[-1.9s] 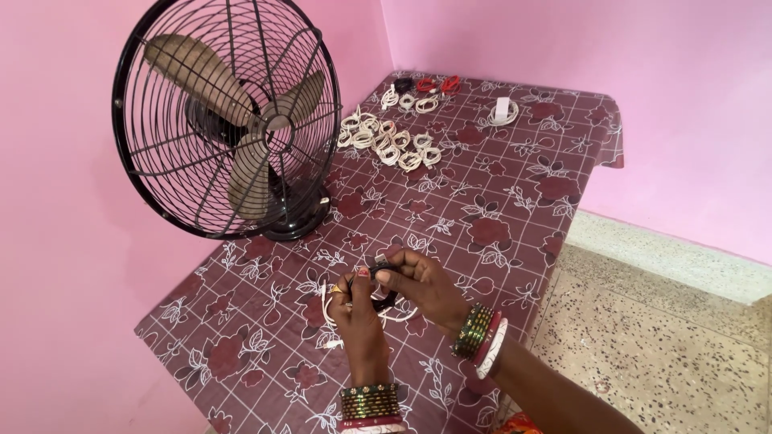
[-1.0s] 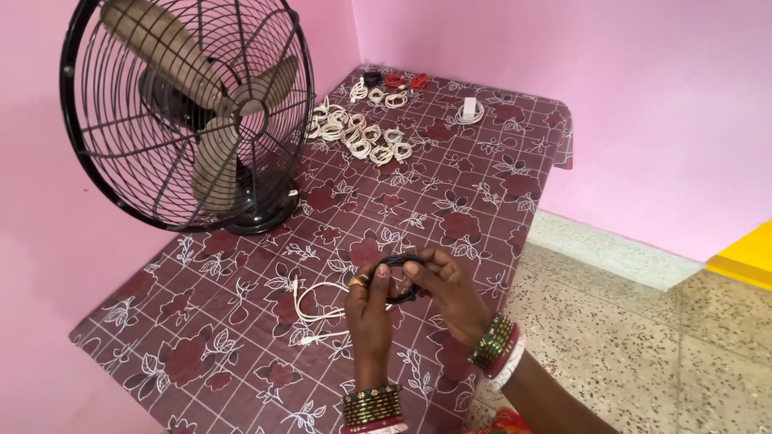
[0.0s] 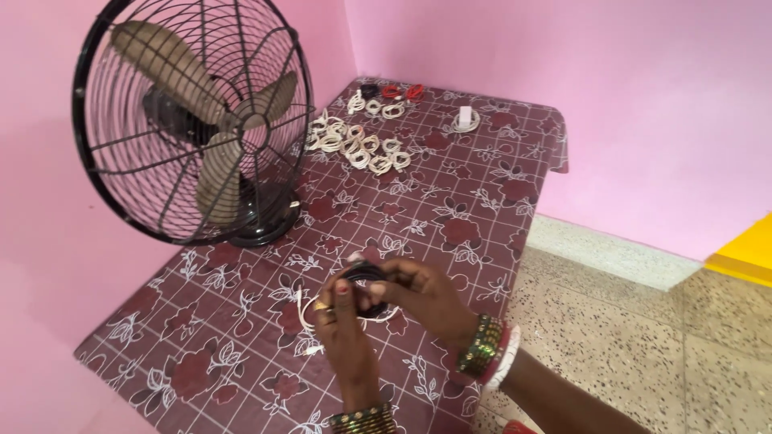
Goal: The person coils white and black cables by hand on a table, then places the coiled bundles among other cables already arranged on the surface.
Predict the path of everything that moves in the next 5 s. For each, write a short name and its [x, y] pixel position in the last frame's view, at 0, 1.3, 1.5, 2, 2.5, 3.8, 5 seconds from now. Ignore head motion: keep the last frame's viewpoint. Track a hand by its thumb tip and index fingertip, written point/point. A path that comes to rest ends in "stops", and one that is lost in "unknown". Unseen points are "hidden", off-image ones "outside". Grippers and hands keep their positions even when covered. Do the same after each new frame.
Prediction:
coiled black cable: [364, 291] [318, 311] [317, 309] [330, 303] [358, 255] [403, 194] [410, 150]
left hand: [339, 283]/[355, 272] [278, 320]/[303, 306] [277, 315]/[304, 308] [294, 307]/[316, 307] [329, 292]/[330, 281] [398, 237]/[384, 232] [413, 224]/[394, 200]
right hand: [377, 291]/[368, 285] [328, 320]/[314, 305] [328, 314]/[316, 304] [335, 311]/[326, 305] [351, 282]/[344, 276] [399, 216]/[396, 218] [399, 200]/[401, 188]

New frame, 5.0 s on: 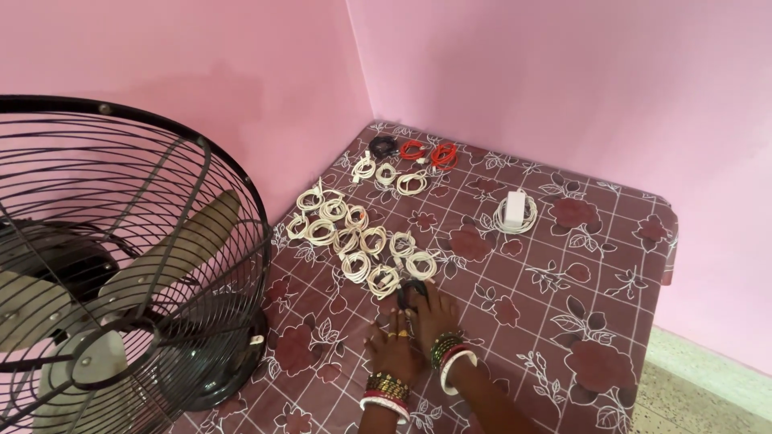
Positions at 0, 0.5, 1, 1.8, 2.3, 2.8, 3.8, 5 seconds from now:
coiled black cable: [413, 294] [410, 289] [414, 292] [401, 345] stops
left hand: [426, 354]/[404, 309] [427, 354]/[406, 306] [427, 353]/[409, 310] outside/[343, 406] outside outside outside outside
right hand: [410, 312]/[415, 291] [419, 312]/[417, 291] [418, 317]/[418, 289] [401, 419]/[389, 387] outside outside outside outside

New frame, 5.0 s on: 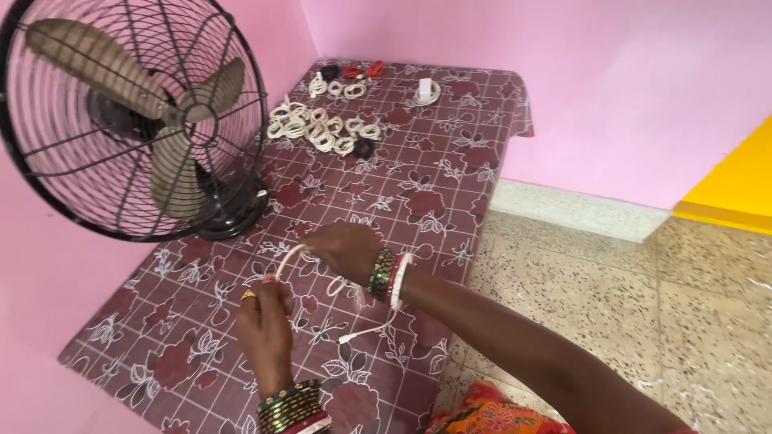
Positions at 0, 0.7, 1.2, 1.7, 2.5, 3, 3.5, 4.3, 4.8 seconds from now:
white charging cable: [308, 250] [301, 243] [274, 294] [252, 245] [269, 258] [273, 266] [271, 285] [283, 264] [250, 273]
left hand: [265, 279]/[287, 295] [233, 296]/[256, 305] [253, 286]/[274, 305] [237, 289]/[261, 299] [226, 296]/[251, 309] [231, 298]/[253, 313] [264, 290]/[286, 306] [258, 295]/[275, 299] [204, 314]/[229, 315]
right hand: [309, 249]/[303, 246] [317, 240]/[313, 234] [275, 286]/[274, 275] [265, 241]/[262, 229] [284, 262]/[271, 249] [291, 264]/[280, 255] [284, 282]/[273, 270] [306, 259]/[299, 251] [325, 239]/[322, 237]

